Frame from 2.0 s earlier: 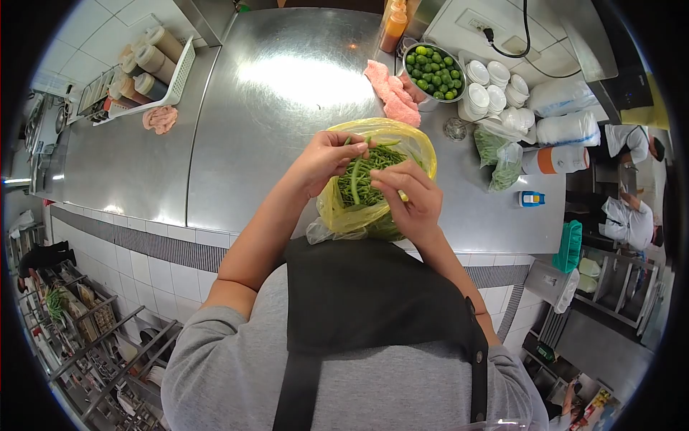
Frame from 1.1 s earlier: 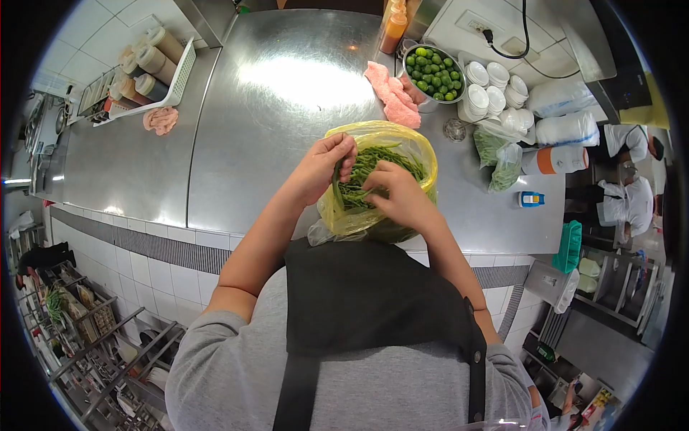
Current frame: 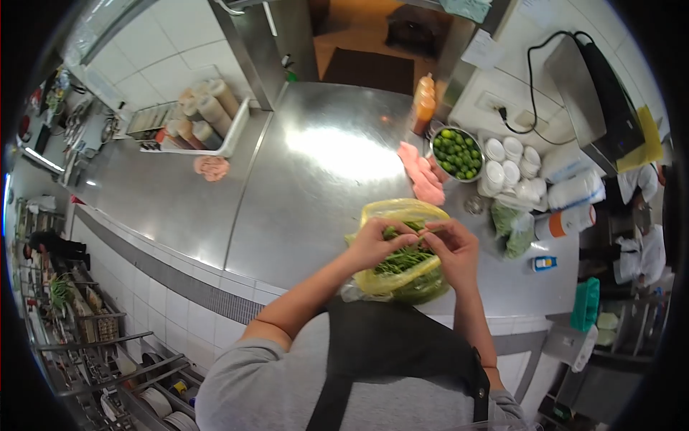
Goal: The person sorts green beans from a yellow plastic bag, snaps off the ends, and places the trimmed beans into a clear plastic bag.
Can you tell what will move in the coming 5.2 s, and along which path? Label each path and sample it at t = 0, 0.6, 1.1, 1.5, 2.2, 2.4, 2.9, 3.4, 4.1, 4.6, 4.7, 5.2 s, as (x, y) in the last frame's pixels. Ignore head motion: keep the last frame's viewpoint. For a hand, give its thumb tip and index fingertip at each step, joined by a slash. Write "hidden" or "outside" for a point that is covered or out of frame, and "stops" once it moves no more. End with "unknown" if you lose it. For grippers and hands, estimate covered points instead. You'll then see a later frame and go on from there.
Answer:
bunch of green beans: (390, 233) (397, 240) (378, 220) (372, 214) (366, 212) (367, 213) (385, 223) (374, 215) (356, 218) (368, 214) (385, 224) (388, 229)
left hand: (414, 239)/(414, 237) (420, 251)/(416, 247) (404, 225)/(405, 221) (393, 203)/(392, 203) (362, 193)/(369, 196) (364, 202)/(369, 202) (408, 226)/(408, 225) (404, 220)/(404, 216) (359, 190)/(363, 200) (386, 208)/(391, 215) (408, 234)/(408, 231) (405, 238)/(403, 233)
right hand: (430, 233)/(428, 230) (439, 230)/(429, 227) (421, 256)/(417, 246) (397, 252)/(399, 247) (400, 246)/(399, 235) (388, 238)/(389, 226) (411, 232)/(420, 224) (417, 232)/(414, 229) (404, 246)/(403, 238) (406, 236)/(409, 230) (414, 229)/(417, 226) (443, 235)/(438, 230)

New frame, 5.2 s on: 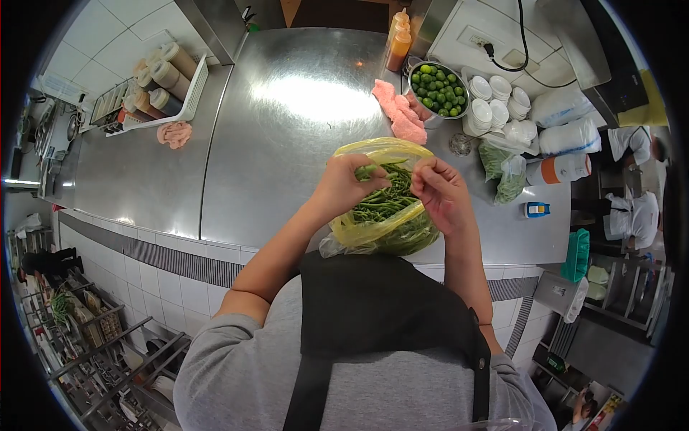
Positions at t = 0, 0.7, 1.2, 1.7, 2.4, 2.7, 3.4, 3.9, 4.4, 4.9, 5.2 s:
bunch of green beans: (364, 172) (338, 155) (328, 161) (359, 166) (335, 160) (334, 157) (350, 160) (360, 171) (344, 160) (344, 158) (353, 176)
left hand: (385, 181)/(381, 176) (355, 136)/(357, 137) (341, 133)/(332, 152) (391, 185)/(388, 178) (370, 145)/(367, 143) (367, 144)/(365, 141) (377, 158)/(368, 167) (388, 193)/(385, 189) (374, 148)/(372, 149) (376, 148)/(376, 145) (357, 140)/(376, 138)
right hand: (429, 176)/(423, 170) (388, 186)/(386, 191) (362, 196)/(364, 191) (396, 164)/(394, 167) (377, 190)/(376, 187) (386, 190)/(392, 195) (395, 180)/(400, 176) (403, 173)/(399, 172) (388, 192)/(388, 198) (393, 180)/(390, 180) (379, 202)/(374, 193)

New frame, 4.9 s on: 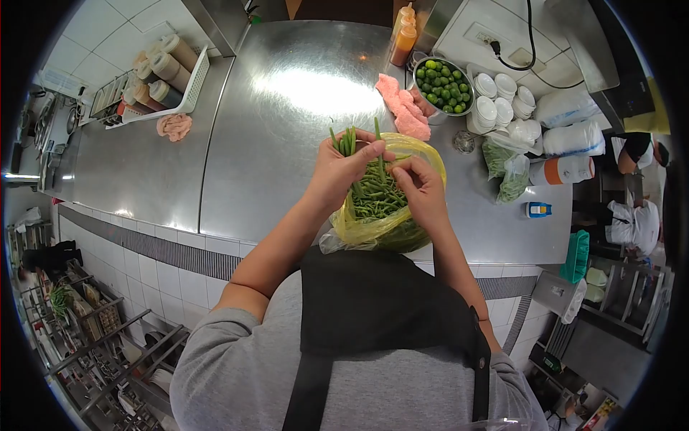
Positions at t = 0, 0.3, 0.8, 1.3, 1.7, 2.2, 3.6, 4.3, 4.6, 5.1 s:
bunch of green beans: (347, 153) (355, 172) (364, 195) (378, 178) (349, 159) (353, 161) (344, 153) (344, 168) (355, 160) (378, 178)
left hand: (380, 144)/(380, 141) (360, 135)/(380, 134) (379, 169)/(384, 189) (396, 185)/(401, 187) (367, 146)/(374, 147) (368, 144)/(378, 148) (375, 144)/(375, 143) (351, 135)/(345, 149) (388, 159)/(387, 164) (397, 181)/(402, 172)
right hand: (396, 177)/(393, 177) (381, 198)/(376, 189) (421, 162)/(424, 158) (413, 169)/(416, 167) (394, 181)/(397, 183) (397, 176)/(400, 176) (394, 180)/(396, 184) (382, 200)/(381, 192) (401, 172)/(403, 172) (420, 170)/(413, 169)

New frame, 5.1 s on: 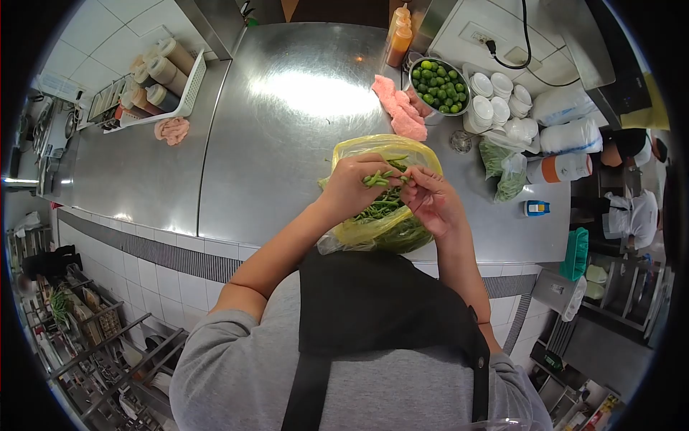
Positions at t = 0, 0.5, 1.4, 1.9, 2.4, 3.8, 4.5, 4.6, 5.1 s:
bunch of green beans: (375, 179) (332, 155) (349, 170) (365, 165) (353, 157) (350, 161) (362, 166) (354, 160) (342, 152)
left hand: (394, 182)/(399, 173) (357, 135)/(360, 134) (352, 133)/(367, 138) (397, 183)/(395, 174) (382, 162)/(376, 163) (388, 169)/(386, 166) (389, 174)/(385, 167) (389, 171)/(383, 164) (379, 152)/(371, 150)
right hand: (416, 170)/(409, 169) (380, 186)/(379, 181) (385, 198)/(384, 195) (402, 174)/(400, 170) (408, 176)/(410, 175) (390, 176)/(383, 172) (418, 163)/(414, 169) (423, 161)/(418, 168) (403, 175)/(404, 174)

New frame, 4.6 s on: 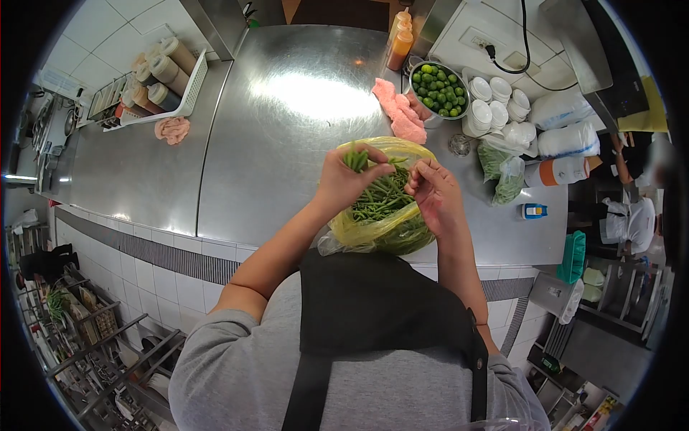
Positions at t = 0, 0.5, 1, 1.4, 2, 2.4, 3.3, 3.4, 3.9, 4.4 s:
bunch of green beans: (355, 162) (344, 154) (363, 161) (374, 169) (356, 167) (357, 182) (339, 169) (340, 170) (374, 182) (366, 168)
left hand: (390, 172)/(384, 165) (380, 154)/(373, 152) (401, 176)/(397, 166) (400, 180)/(399, 172) (370, 145)/(378, 149) (358, 140)/(372, 152) (365, 158)/(364, 167) (368, 164)/(369, 170) (393, 196)/(395, 188) (394, 178)/(392, 171)
right hand: (423, 163)/(418, 170) (403, 177)/(405, 176) (420, 175)/(419, 175) (417, 173)/(417, 171) (404, 178)/(407, 197) (385, 195)/(391, 192) (391, 201)/(389, 189) (400, 197)/(397, 187) (417, 188)/(415, 187) (420, 187)/(417, 193)

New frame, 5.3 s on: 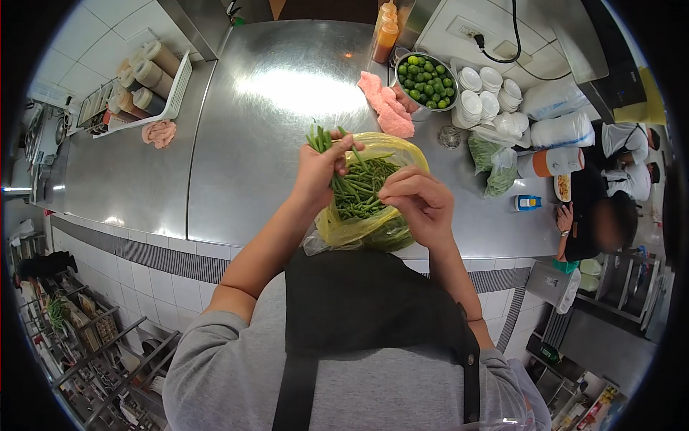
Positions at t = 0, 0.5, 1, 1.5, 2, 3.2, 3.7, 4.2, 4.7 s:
bunch of green beans: (325, 154) (320, 161) (324, 155) (349, 172) (334, 163) (327, 167) (316, 159) (352, 165) (355, 172)
left hand: (353, 137)/(349, 137) (329, 128)/(334, 128) (353, 149)/(354, 145) (378, 186)/(375, 179) (365, 170)/(361, 168) (336, 136)/(341, 137) (339, 144)/(341, 146) (376, 178)/(377, 168) (376, 186)/(375, 178)
right hand: (381, 198)/(382, 197) (359, 188)/(360, 184) (379, 184)/(383, 183) (384, 170)/(385, 169) (393, 162)/(398, 168) (365, 178)/(366, 168) (359, 184)/(357, 176) (384, 166)/(387, 160) (391, 161)/(396, 164)

